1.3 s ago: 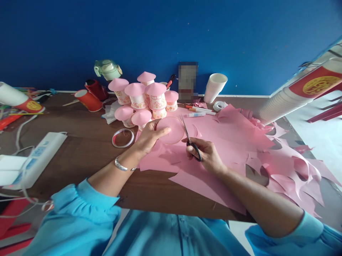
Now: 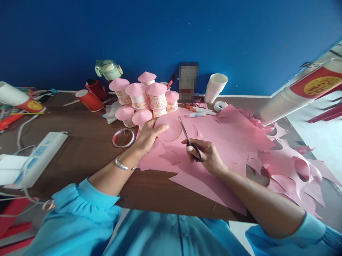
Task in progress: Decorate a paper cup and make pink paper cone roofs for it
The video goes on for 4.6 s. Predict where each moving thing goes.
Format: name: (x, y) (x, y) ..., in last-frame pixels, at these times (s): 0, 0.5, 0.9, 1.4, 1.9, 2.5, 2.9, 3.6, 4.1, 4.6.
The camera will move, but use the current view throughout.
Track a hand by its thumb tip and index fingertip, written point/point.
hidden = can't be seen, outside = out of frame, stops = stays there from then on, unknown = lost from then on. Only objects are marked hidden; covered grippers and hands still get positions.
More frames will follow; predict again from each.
black-handled scissors: (189, 141) (189, 141) (189, 142) (188, 142) (188, 143) (188, 143) (188, 143) (189, 141) (191, 138) (196, 137)
pink paper circle: (168, 128) (167, 127) (166, 126) (165, 126) (164, 126) (164, 126) (164, 127) (165, 127) (171, 130) (178, 140)
left hand: (170, 126)/(170, 125) (168, 124)/(169, 123) (167, 123)/(169, 121) (171, 122)/(168, 123) (169, 120)/(168, 121) (169, 122)/(170, 122) (169, 122)/(170, 122) (169, 124)/(170, 121) (174, 128)/(171, 126) (183, 137)/(180, 136)
right hand: (186, 145)/(182, 145) (185, 146)/(182, 146) (184, 146)/(181, 146) (184, 147)/(182, 146) (184, 148)/(181, 147) (183, 148)/(180, 146) (183, 147)/(181, 146) (186, 145)/(183, 144) (189, 144)/(183, 141) (187, 144)/(190, 137)

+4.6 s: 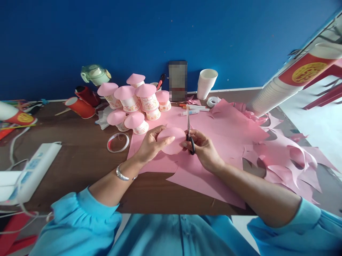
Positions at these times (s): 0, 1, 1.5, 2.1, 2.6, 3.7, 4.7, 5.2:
black-handled scissors: (189, 135) (183, 140) stops
pink paper circle: (172, 140) (164, 135) (163, 135) (162, 134) (162, 134) (160, 132) (157, 131) (156, 131)
left hand: (176, 137)/(173, 135) (169, 129)/(159, 139) (169, 130)/(157, 139) (168, 128)/(156, 138) (168, 128)/(154, 139) (164, 127)/(162, 130) (163, 125)/(163, 119) (162, 125)/(162, 121)
right hand: (180, 144)/(184, 135) (177, 150)/(174, 141) (177, 149)/(175, 142) (177, 150)/(175, 143) (177, 149)/(174, 143) (177, 149)/(175, 145) stops

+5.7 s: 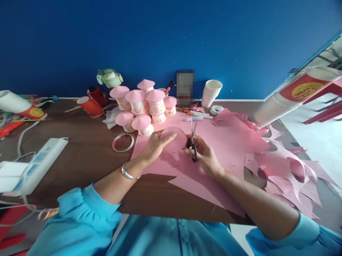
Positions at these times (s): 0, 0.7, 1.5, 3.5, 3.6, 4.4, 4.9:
black-handled scissors: (192, 141) (194, 137) (196, 136) (186, 147) (186, 147) (186, 147) (193, 142)
pink paper circle: (174, 139) (180, 153) (177, 144) (170, 135) (170, 135) (170, 135) (176, 137)
left hand: (178, 133)/(176, 139) (185, 146)/(179, 152) (181, 141)/(180, 143) (172, 131)/(170, 141) stops
right hand: (183, 150)/(185, 139) (187, 144)/(189, 135) (189, 143)/(190, 134) (182, 151)/(179, 149) (183, 150)/(180, 149) (182, 150)/(179, 149) (184, 146)/(186, 139)

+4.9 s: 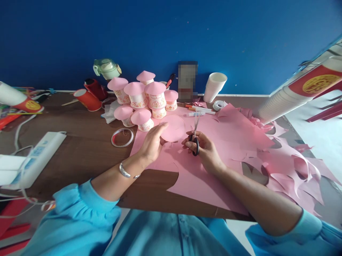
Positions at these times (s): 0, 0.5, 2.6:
black-handled scissors: (194, 137) (201, 132) (188, 142)
right hand: (185, 142)/(187, 135) (191, 138)/(194, 131) (182, 148)/(182, 144)

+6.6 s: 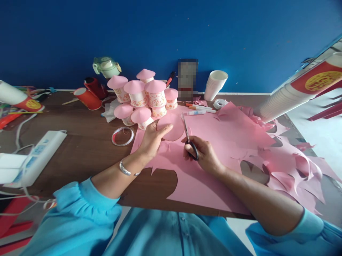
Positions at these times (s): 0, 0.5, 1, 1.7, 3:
black-handled scissors: (189, 139) (188, 140) (188, 140) (190, 138) (197, 131)
pink paper circle: hidden hidden (171, 127) (171, 125) (162, 120)
right hand: (184, 144)/(183, 145) (182, 145)/(183, 143) (182, 145)/(183, 143) (186, 141)/(184, 141) (191, 135)/(193, 132)

